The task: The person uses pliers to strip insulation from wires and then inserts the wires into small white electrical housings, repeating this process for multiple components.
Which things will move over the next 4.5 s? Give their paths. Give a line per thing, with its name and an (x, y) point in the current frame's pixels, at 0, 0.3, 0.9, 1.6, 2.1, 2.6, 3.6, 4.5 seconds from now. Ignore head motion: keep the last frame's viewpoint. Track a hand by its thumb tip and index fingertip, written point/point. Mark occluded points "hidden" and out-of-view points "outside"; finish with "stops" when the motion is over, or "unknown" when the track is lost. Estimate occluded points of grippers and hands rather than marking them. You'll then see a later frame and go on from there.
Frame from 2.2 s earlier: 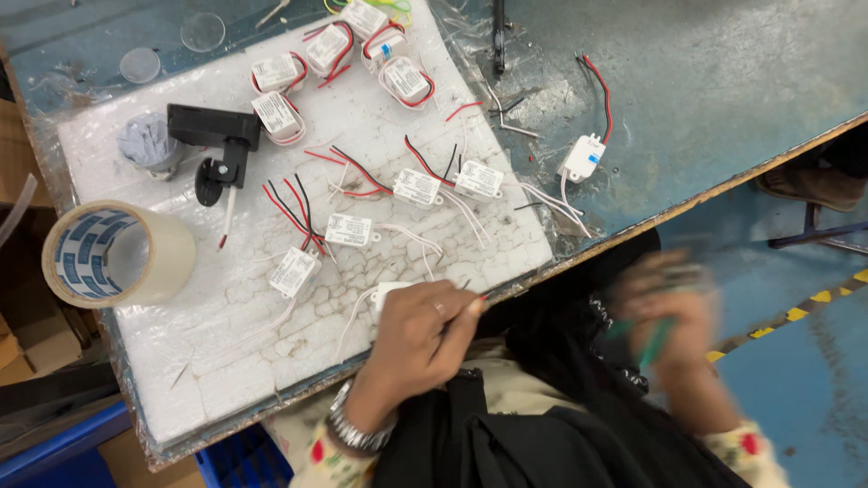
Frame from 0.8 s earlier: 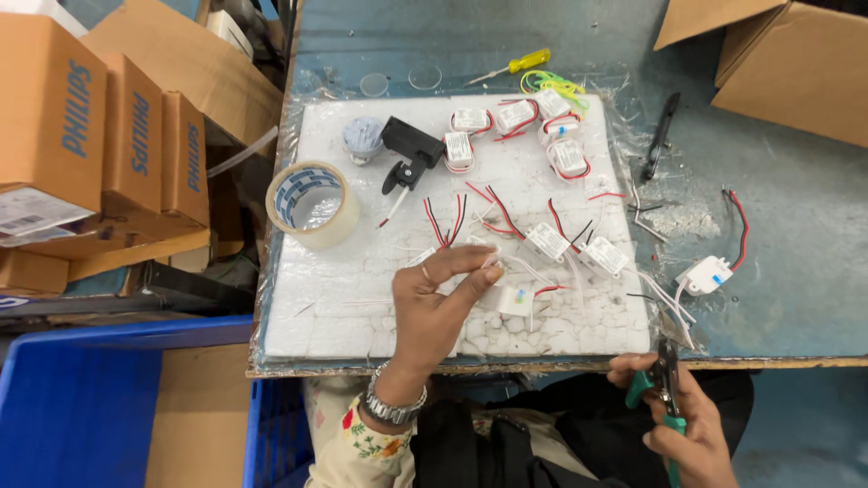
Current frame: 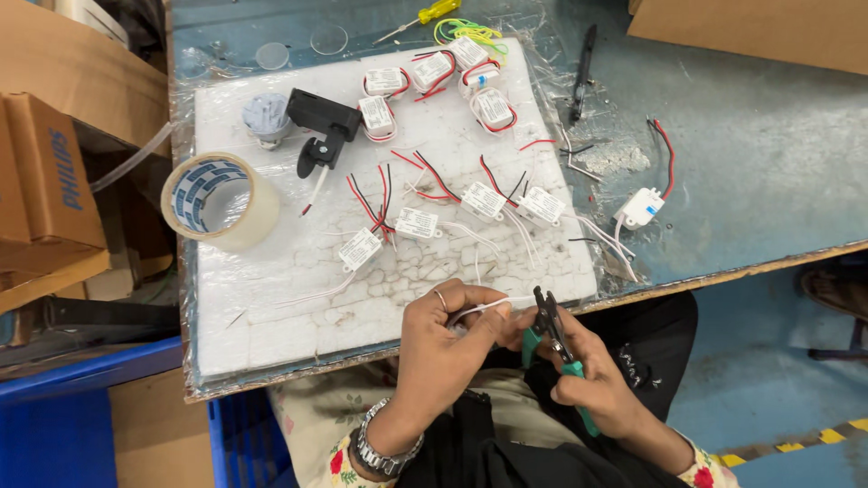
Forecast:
green-handled wire stripping pliers: (555, 344) (549, 348) (545, 341) (542, 339) (560, 347) (598, 344) (524, 414) (521, 397)
left hand: (502, 309)/(504, 305) (508, 308)/(511, 306) (513, 307)/(520, 304) (510, 307)/(515, 301) (524, 316)/(530, 311) (497, 322)/(494, 296) (487, 397)/(491, 381) (483, 375)/(485, 360)
right hand: (559, 389)/(519, 328) (557, 390)/(519, 321) (547, 375)/(520, 317) (543, 370)/(522, 330) (561, 394)/(541, 338) (615, 390)/(581, 319) (531, 455)/(494, 387) (523, 432)/(506, 401)

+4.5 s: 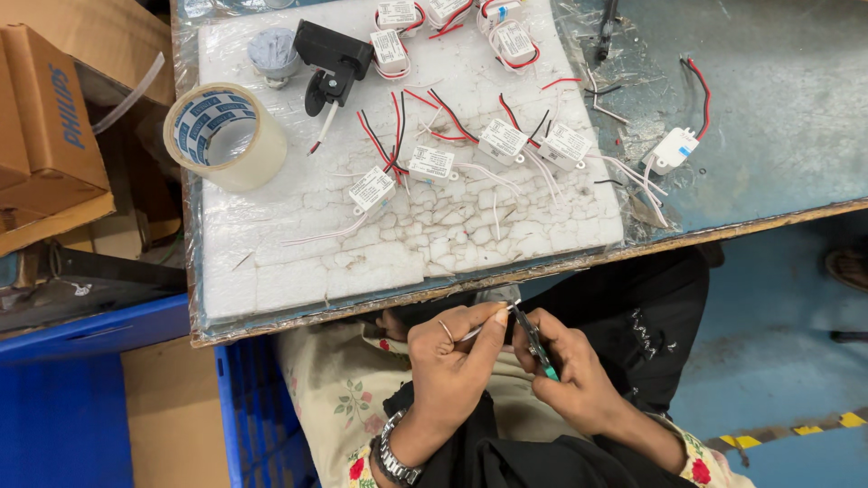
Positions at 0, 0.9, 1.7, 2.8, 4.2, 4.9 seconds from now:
green-handled wire stripping pliers: (537, 347) (796, 321) (778, 355) (707, 342) (566, 356) (561, 357)
white wired LED driver housing: hidden (463, 334) (660, 185) (761, 92) stops
left hand: (499, 319)/(502, 305) (424, 252)/(442, 243) (673, 109)/(692, 74) (509, 114)/(483, 111) (544, 330)/(544, 324) (533, 330)/(533, 326)
right hand: (539, 381)/(521, 351) (766, 352)/(790, 302) (749, 397)/(754, 319) (692, 386)/(679, 311) (566, 403)/(535, 331) (561, 393)/(531, 341)

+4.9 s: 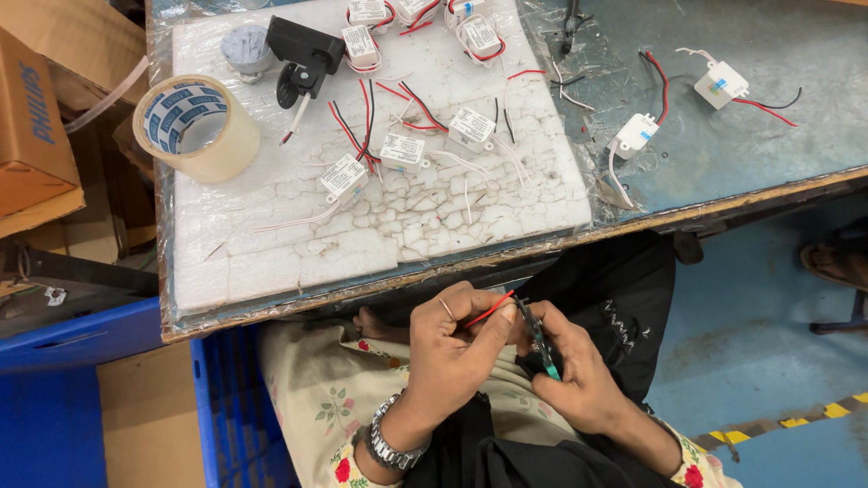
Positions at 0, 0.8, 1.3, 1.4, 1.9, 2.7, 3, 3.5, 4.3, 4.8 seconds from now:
green-handled wire stripping pliers: (538, 342) (536, 342) (679, 322) (782, 319) (535, 349) (534, 344) (534, 345) (566, 331) (552, 372) (542, 375)
white wired LED driver housing: hidden hidden (441, 366) (410, 373) hidden hidden hidden hidden (540, 303) (563, 309)
left hand: (508, 310)/(509, 308) (507, 312)/(510, 308) (457, 310)/(457, 306) (434, 308)/(436, 309) (492, 310)/(493, 313) (493, 315)/(493, 313) (494, 314)/(493, 315) (473, 310)/(476, 311) (447, 324)/(455, 320) (463, 285)/(491, 277)
right hand: (539, 378)/(509, 327) (537, 374)/(522, 342) (669, 340)/(661, 312) (718, 326)/(716, 297) (546, 399)/(499, 336) (539, 381)/(516, 344) (539, 380)/(520, 352) (607, 349)/(595, 311) (550, 413)/(514, 328) (536, 411)/(509, 331)

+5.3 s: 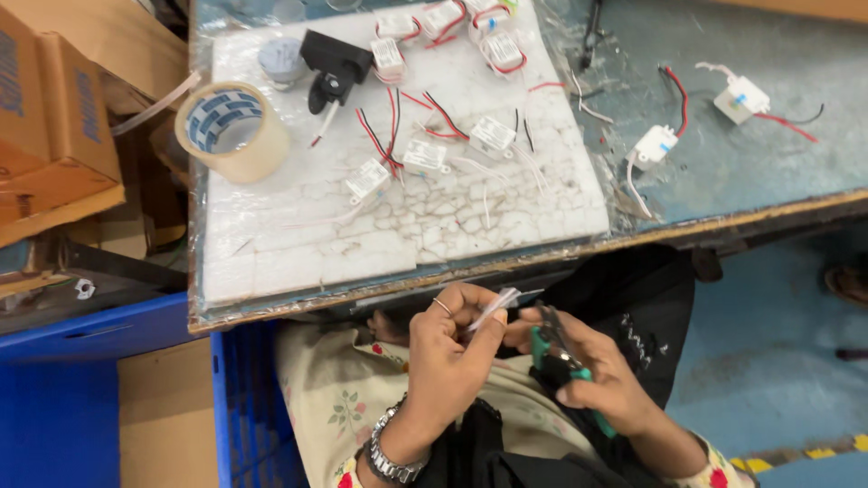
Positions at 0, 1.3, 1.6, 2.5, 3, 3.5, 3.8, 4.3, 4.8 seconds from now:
green-handled wire stripping pliers: (562, 359) (536, 361) (539, 359) (536, 354) (542, 354) (552, 372) (534, 358) (535, 348) (535, 349)
right hand: (568, 397)/(526, 317) (546, 398)/(502, 322) (544, 400)/(503, 327) (537, 383)/(513, 336) (550, 403)/(524, 349) (560, 409)/(522, 338) (544, 398)/(497, 335) (537, 388)/(501, 325) (536, 386)/(503, 337)

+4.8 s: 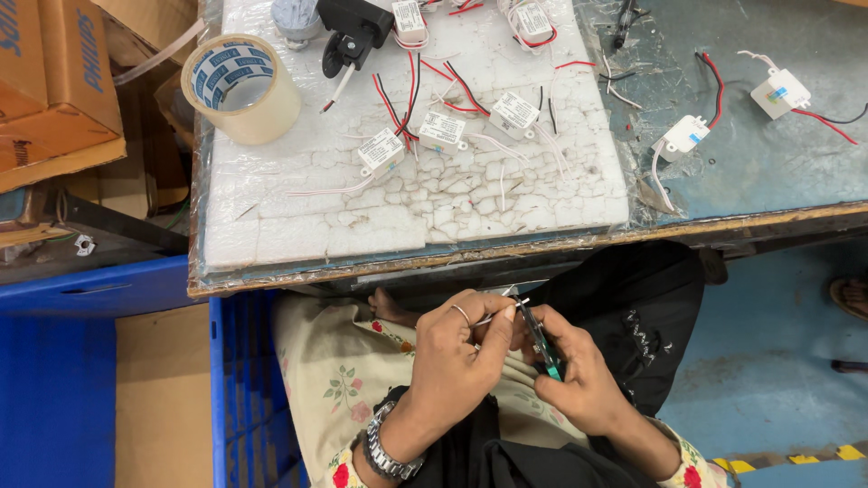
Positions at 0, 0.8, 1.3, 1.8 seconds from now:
green-handled wire stripping pliers: (542, 344) (539, 345) (551, 345) (692, 330)
right hand: (542, 383)/(509, 331) (541, 382)/(518, 351) (554, 391)/(531, 342) (719, 308)/(705, 278)

